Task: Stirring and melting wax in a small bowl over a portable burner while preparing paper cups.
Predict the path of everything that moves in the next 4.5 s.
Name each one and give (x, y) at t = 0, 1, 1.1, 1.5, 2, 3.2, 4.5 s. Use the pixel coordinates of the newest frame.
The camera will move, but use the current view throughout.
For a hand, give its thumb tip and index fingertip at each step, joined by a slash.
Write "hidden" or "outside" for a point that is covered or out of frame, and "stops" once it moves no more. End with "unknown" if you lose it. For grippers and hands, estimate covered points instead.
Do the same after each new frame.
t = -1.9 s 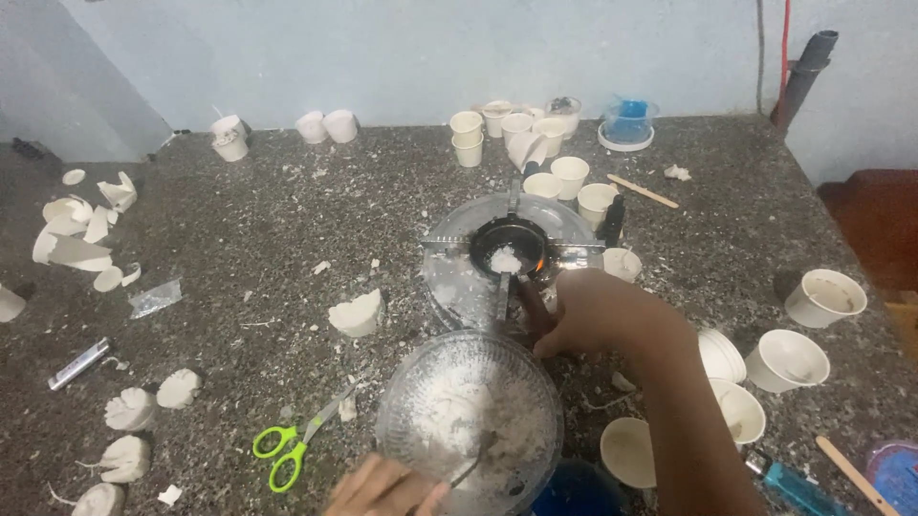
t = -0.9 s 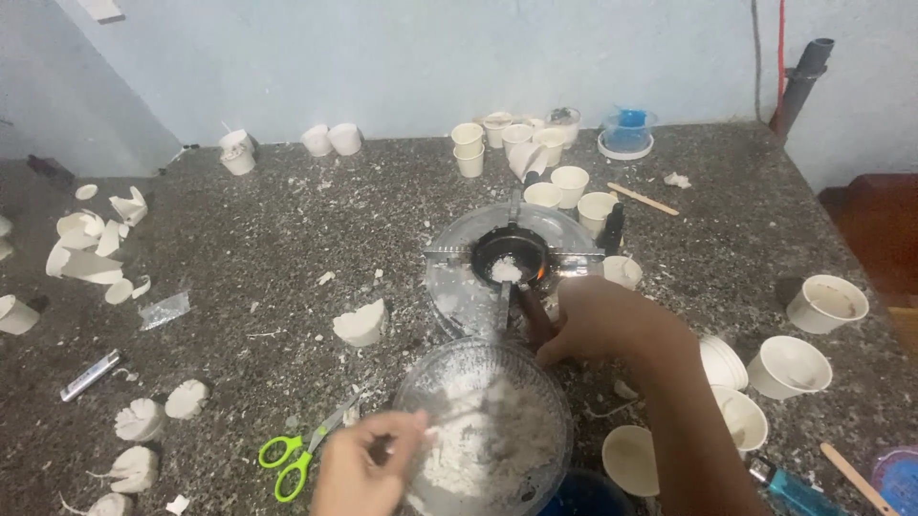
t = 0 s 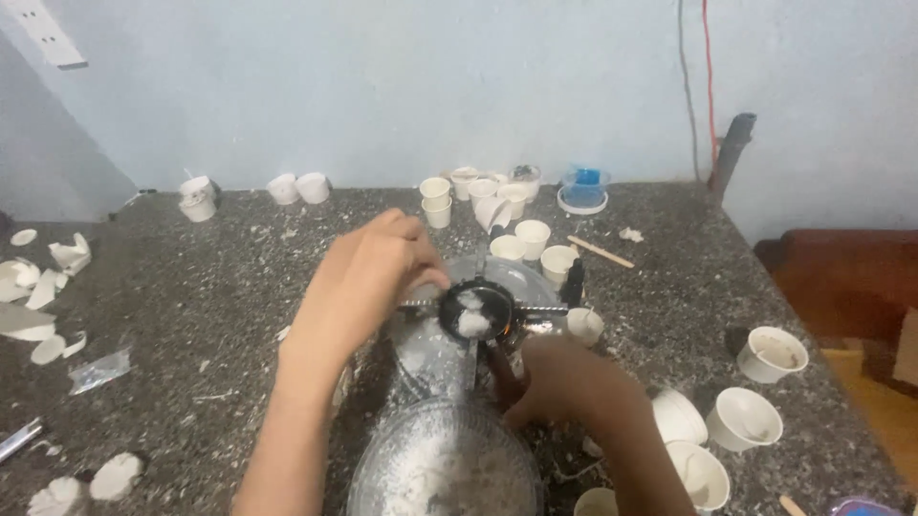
small metal spoon: (450, 290) (452, 332) (449, 324) (451, 318) (452, 310) (449, 316) (456, 310)
small black melting pan with wooden handle: (480, 320) (472, 337) (475, 335) (486, 344) (474, 339) stops
left hand: (449, 290)/(439, 280) (446, 329)/(446, 333) (442, 316)/(437, 320) (490, 339)/(483, 350) (448, 299)/(425, 314) (428, 296)/(432, 299) (443, 292)/(447, 297)
right hand: (510, 433)/(519, 389) (509, 438)/(528, 424) (507, 441)/(525, 426) (517, 433)/(526, 431) (512, 427)/(531, 414) (519, 429)/(542, 416) (518, 430)/(544, 428)

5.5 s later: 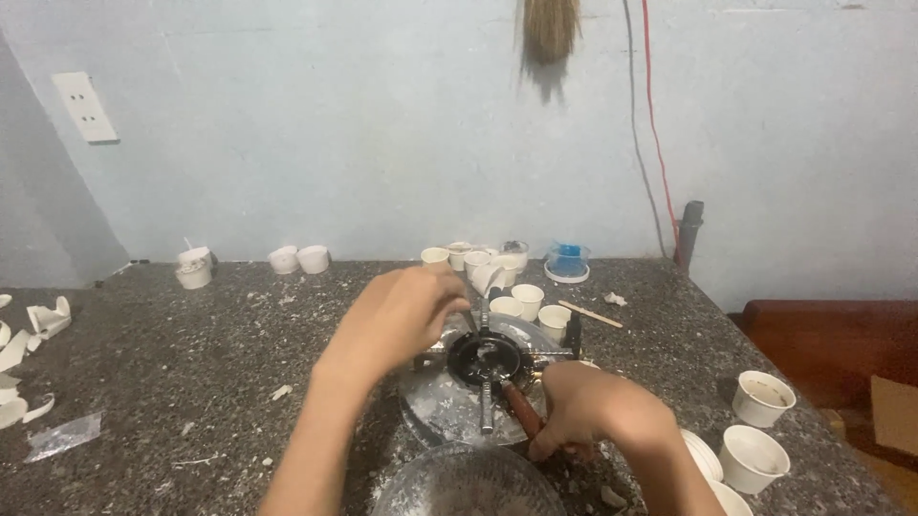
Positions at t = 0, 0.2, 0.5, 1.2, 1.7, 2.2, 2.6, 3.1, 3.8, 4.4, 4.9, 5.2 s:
small metal spoon: (472, 327) (472, 343) (478, 346) (481, 350) (475, 342) (476, 357) hidden hidden (465, 356) (460, 351) (478, 359) (456, 343)
left hand: (464, 306)/(472, 305) (468, 323)/(471, 326) (471, 329)/(468, 328) (477, 337)/(479, 339) (473, 319)/(473, 324) (481, 345)/(451, 360) (468, 325)/(449, 334) (452, 326)/(442, 341) (471, 336)/(434, 357) (460, 336)/(428, 356) (478, 348)/(444, 361) (447, 327)/(437, 347)
right hand: (538, 462)/(564, 452) (540, 458)/(566, 446) (539, 459)/(557, 452) (550, 450)/(579, 443) (544, 452)/(569, 446) (544, 445)/(584, 453) (540, 444)/(575, 447) (536, 440)/(571, 443) (536, 443)/(570, 446) (545, 441)/(574, 443) stops

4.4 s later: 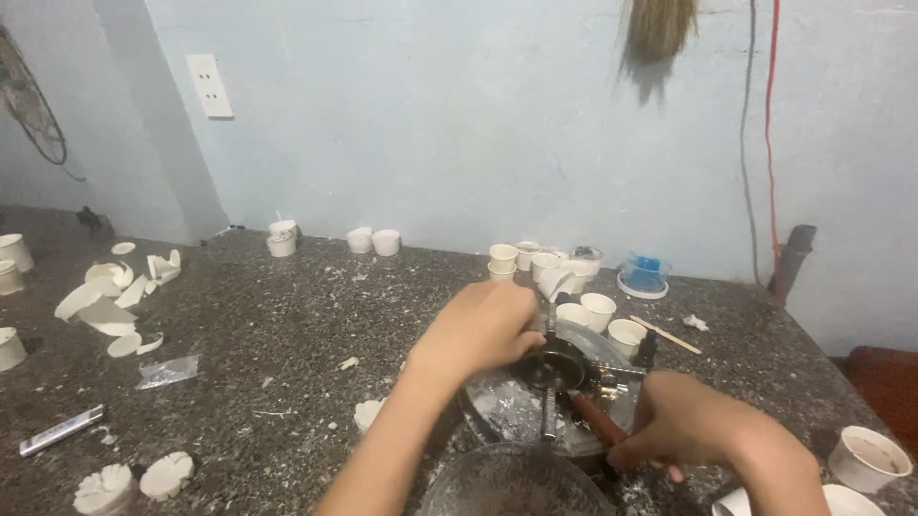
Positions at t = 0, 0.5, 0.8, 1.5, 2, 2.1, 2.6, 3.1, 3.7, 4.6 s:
small metal spoon: (539, 355) (558, 366) (534, 347) (542, 351) (546, 355) (550, 354) (530, 393) (463, 503) outside outside
small black melting pan with wooden handle: (558, 374) (563, 375) (561, 373) (558, 373) (562, 374) (561, 374) (571, 376) (592, 387) (599, 391) (596, 394)
left hand: (539, 340)/(507, 355) (557, 355)/(524, 362) (526, 329)/(514, 348) (551, 333)/(511, 348) (542, 336)/(516, 357) (563, 330)/(537, 353) (523, 382)/(525, 380) (409, 510)/(416, 515) outside outside
right hand: (618, 462)/(653, 471) (616, 463)/(643, 474) (618, 462)/(648, 473) (621, 467)/(653, 466) (620, 466)/(645, 469) (621, 467)/(653, 462) (614, 476)/(637, 473) (630, 476)/(643, 472) (646, 479)/(632, 349) (628, 477)/(651, 456)

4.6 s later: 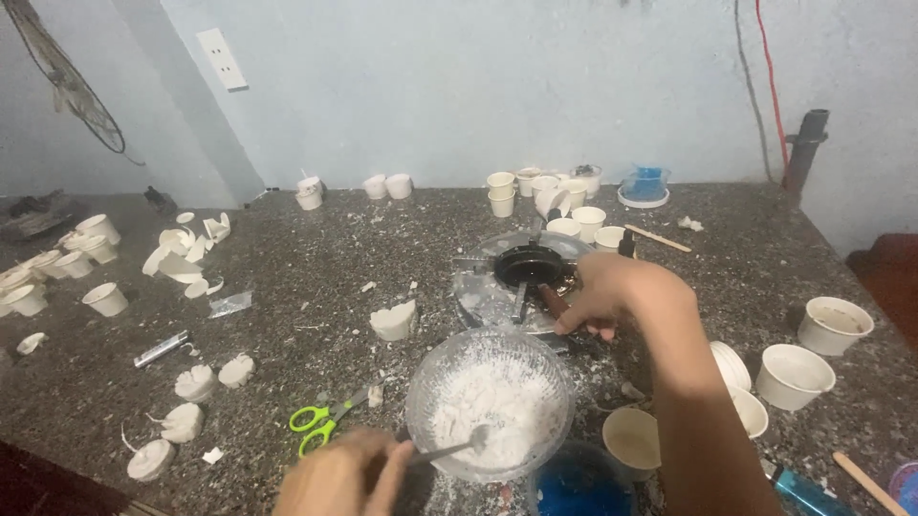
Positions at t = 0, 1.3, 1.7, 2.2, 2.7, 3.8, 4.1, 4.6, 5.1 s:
small metal spoon: (445, 450) (493, 259) (484, 271) (442, 421) (489, 451) (470, 363) (494, 270) (454, 329) (440, 413)
left hand: (413, 444)/(407, 478) (481, 280)/(483, 287) (451, 281)/(451, 286) (413, 431)/(422, 431) (470, 464)/(455, 511) (437, 382)/(439, 409) (480, 292)/(483, 295) (424, 342)/(426, 342) (408, 415)/(412, 412)
right hand: (555, 331)/(583, 318) (563, 337)/(573, 328) (561, 340)/(584, 336) (562, 338)/(580, 254) (561, 334)/(579, 328) (568, 339)/(581, 250) (561, 342)/(578, 335) (563, 337)/(575, 323) (562, 336)/(576, 326)

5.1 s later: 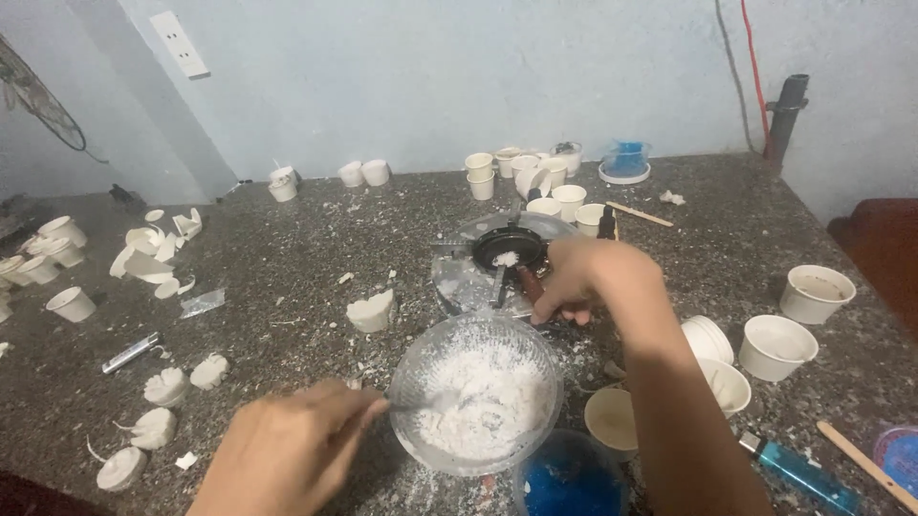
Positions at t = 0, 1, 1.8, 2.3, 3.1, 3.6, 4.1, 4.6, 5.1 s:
small metal spoon: (412, 406) (424, 429) (430, 433) (474, 425) (450, 354) (475, 269) (439, 305) (485, 377) (438, 364)
left hand: (377, 411)/(383, 407) (390, 444)/(354, 481) (401, 443)/(391, 465) (434, 435)/(449, 452) (399, 376)/(409, 396) (445, 289)/(449, 283) (393, 319)/(400, 328) (451, 386)/(463, 371) (399, 382)/(412, 362)
right hand: (537, 319)/(553, 308) (539, 319)/(548, 310) (535, 321)/(551, 301) (538, 320)/(552, 317) (540, 322)/(558, 302) (538, 330)/(557, 325) (538, 328)/(549, 314) (538, 329)/(559, 260) (536, 329)/(557, 300)

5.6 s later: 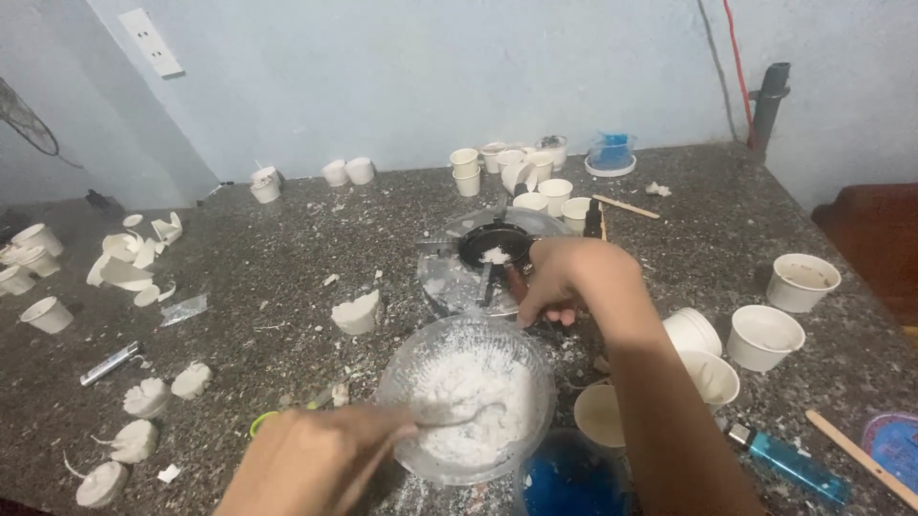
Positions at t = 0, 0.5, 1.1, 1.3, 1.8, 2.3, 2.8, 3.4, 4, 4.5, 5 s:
small metal spoon: (453, 421) (426, 436) (462, 428) (468, 439) (483, 403) (481, 393) (488, 429) (433, 266) (462, 236) (452, 214) (453, 214)
small black melting pan with wooden handle: (499, 254) (500, 253) (501, 253) (501, 253) (501, 253) (503, 255) (501, 255) (500, 251) (487, 241) (479, 237) (484, 243)
left hand: (415, 435)/(440, 406) (397, 447)/(407, 430) (428, 433)/(450, 433) (439, 449)/(430, 502) (444, 409)/(460, 413) (442, 404)/(467, 405) (446, 433)/(454, 476) (391, 284)/(405, 293) (463, 218)/(465, 232) (459, 202)/(448, 215) (445, 205)/(449, 206)
right hand: (525, 323)/(541, 319) (520, 325)/(537, 297) (528, 325)/(542, 312) (527, 322)/(537, 301) (526, 324)/(539, 286) (524, 325)/(539, 303) (524, 324)/(540, 319) (534, 326)/(549, 247) (529, 325)/(541, 307) (530, 310)/(549, 313) (535, 318)/(553, 315)

